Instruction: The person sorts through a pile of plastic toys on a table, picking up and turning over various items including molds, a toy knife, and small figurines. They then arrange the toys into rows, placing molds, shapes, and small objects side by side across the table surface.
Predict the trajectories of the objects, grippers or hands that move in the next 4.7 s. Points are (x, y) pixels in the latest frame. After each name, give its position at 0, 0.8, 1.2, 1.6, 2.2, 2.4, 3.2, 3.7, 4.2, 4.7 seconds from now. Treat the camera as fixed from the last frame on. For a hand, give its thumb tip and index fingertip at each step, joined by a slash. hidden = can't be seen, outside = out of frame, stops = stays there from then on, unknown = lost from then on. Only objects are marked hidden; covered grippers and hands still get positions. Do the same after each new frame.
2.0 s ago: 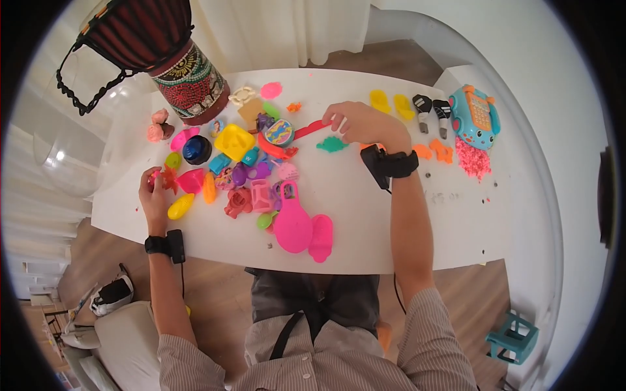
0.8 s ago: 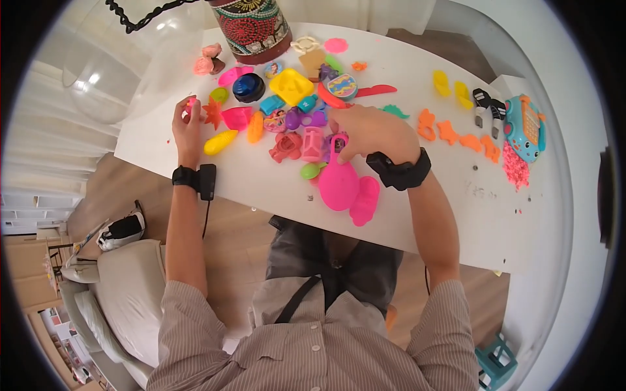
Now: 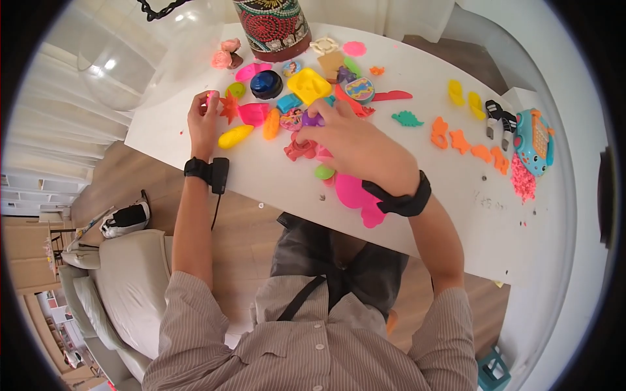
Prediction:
coral plastic mold: (300, 148) (300, 148) (300, 148) (300, 148) (300, 148) (300, 148) (295, 154) (303, 123) (335, 58) (333, 62)
left hand: (218, 95)/(218, 95) (223, 100)/(226, 93) (236, 108)/(236, 100) (242, 113)/(242, 102) (240, 111)/(240, 101) (239, 108)/(238, 101) (234, 105)/(234, 100) (231, 103)/(232, 100) stops
right hand: (324, 164)/(309, 141) (334, 140)/(321, 116) (319, 140)/(308, 129) (322, 132)/(311, 121) (323, 133)/(314, 120) (325, 129)/(319, 114) (306, 160)/(307, 155) (320, 144)/(315, 122) (370, 48)/(335, 49) (364, 48)/(331, 65)

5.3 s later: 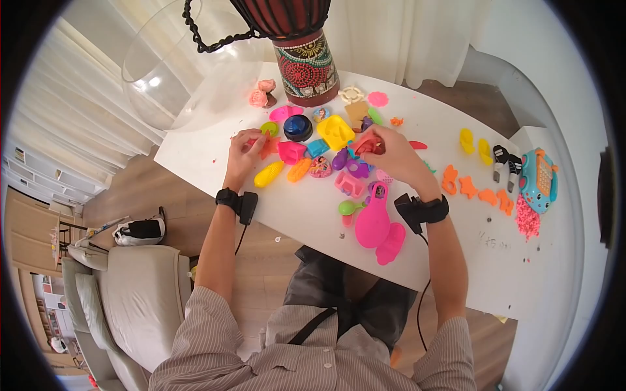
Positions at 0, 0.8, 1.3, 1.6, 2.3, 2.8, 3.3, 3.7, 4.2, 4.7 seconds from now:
coral plastic mold: (369, 145) (367, 165) (362, 188) stops
blue patterned tub: (382, 138) (382, 138) (382, 138) (382, 138) (382, 138) (382, 138) (378, 139) (375, 144) (365, 145) (369, 151)
green toy knife: (376, 116) (376, 116) (376, 116) (376, 116) (376, 116) (376, 116) (376, 116) (376, 116) (379, 130) (378, 135)
right hand: (364, 154)/(366, 144) (366, 175)/(362, 161) (371, 170)/(366, 156) (356, 165)/(349, 152) (359, 171)/(355, 161) (362, 169)/(356, 156) (380, 161)/(375, 136) (379, 161)/(381, 138) (376, 160)/(379, 138) (376, 148)/(371, 135)

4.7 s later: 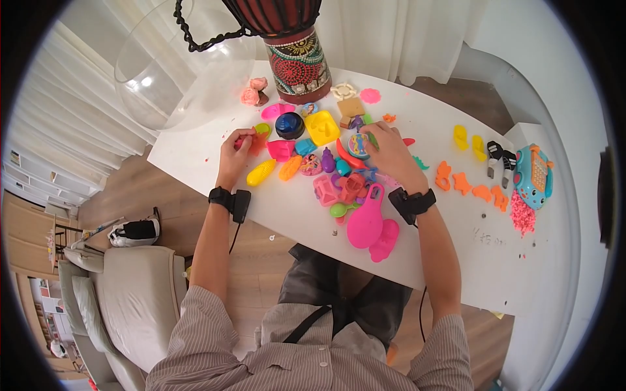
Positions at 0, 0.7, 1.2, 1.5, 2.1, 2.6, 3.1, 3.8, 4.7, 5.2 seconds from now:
red toy knife: (408, 141) (408, 141) (408, 141) (408, 141) (408, 141) (408, 141) (408, 141) (408, 141) (408, 141) (390, 149)
gray cat figurine: (357, 123) (361, 122) (385, 108) (426, 119) (436, 128) (433, 126) (433, 124) (441, 128) stops
right hand: (369, 145)/(363, 132) (363, 141)/(362, 129) (394, 110)/(392, 110) (416, 110)/(423, 116) (428, 133)/(438, 134) (429, 137)/(441, 138) (431, 128)/(430, 117) (440, 132)/(441, 120) (452, 118)/(450, 101) (387, 155)/(390, 141)

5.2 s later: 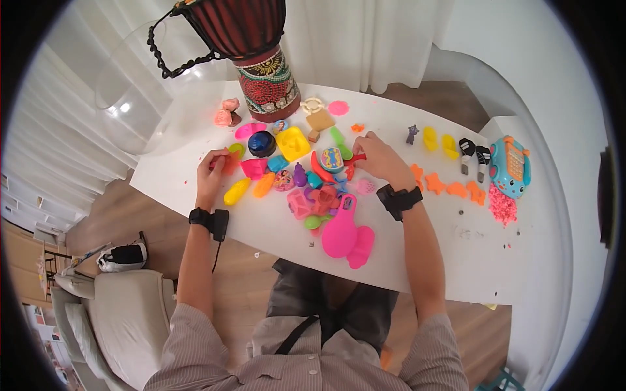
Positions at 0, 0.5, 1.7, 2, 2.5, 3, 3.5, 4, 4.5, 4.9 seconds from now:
small orange figurine: (358, 127) (358, 127) (358, 127) (358, 127) (358, 127) (356, 137) (391, 125) (383, 144) (386, 141) (389, 138)
blue patterned tub: (333, 159) (333, 159) (336, 145) (328, 155) stops
orange spiky translucent toy: (232, 161) (228, 159) (224, 150) stops
right hand: (358, 164)/(359, 150) (363, 161)/(364, 156) (338, 158)/(341, 132) (333, 167)/(334, 141) (362, 138)/(358, 118) (364, 136)/(363, 127) (398, 124)/(394, 116) (389, 138)/(386, 134) (389, 138)/(388, 137) (381, 144)/(380, 132)

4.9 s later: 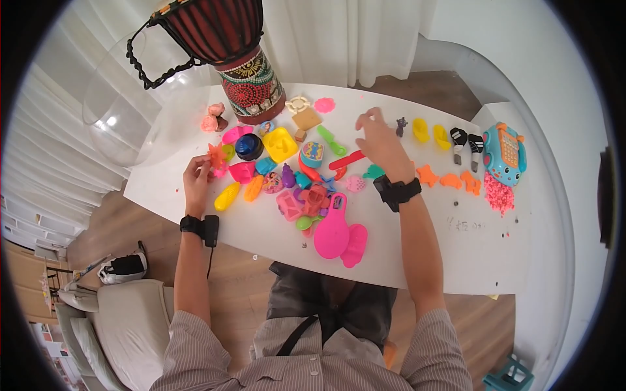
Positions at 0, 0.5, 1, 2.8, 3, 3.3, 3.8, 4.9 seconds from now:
right hand: (369, 139)/(367, 127) (327, 169)/(319, 138) (321, 166)/(319, 145) (330, 154)/(321, 135) (326, 151)/(321, 132) (320, 155)/(322, 145) (306, 161)/(297, 137) (314, 146)/(312, 128)

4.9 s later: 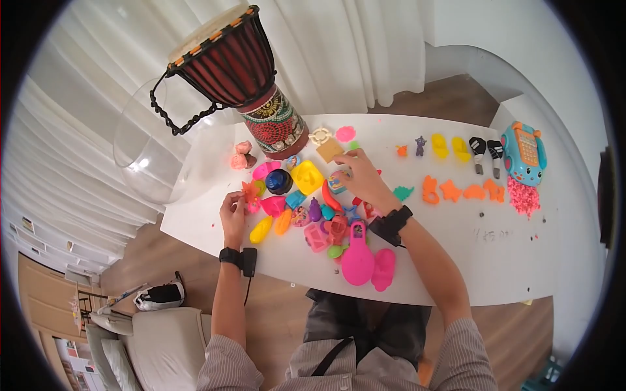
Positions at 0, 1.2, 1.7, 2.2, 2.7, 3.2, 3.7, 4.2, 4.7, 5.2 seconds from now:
flat tan square box: (330, 150) (330, 150) (323, 152) (318, 158) (318, 158) (325, 155) (327, 149) (329, 128) (324, 122) (323, 125)
small brown and tan block: (328, 165) (328, 165) (333, 162) (338, 158) (345, 154) (338, 145) (348, 140) (347, 133) (345, 124) (350, 125)
left hand: (243, 197)/(245, 194) (243, 197)/(245, 194) (241, 198)/(244, 195) (241, 199)/(242, 192) (251, 177)/(242, 165) (325, 171)/(316, 148) (326, 163)/(319, 146) (327, 137)/(340, 119) (313, 121)/(336, 115) (313, 129)/(334, 118)
right hand: (339, 176)/(335, 159) (353, 168)/(347, 163) (322, 169)/(325, 147) (326, 163)/(324, 146) (337, 163)/(338, 143) (343, 152)/(344, 138) (352, 147)/(350, 135) (352, 139)/(346, 125) (350, 130)/(340, 114) (355, 129)/(341, 113)

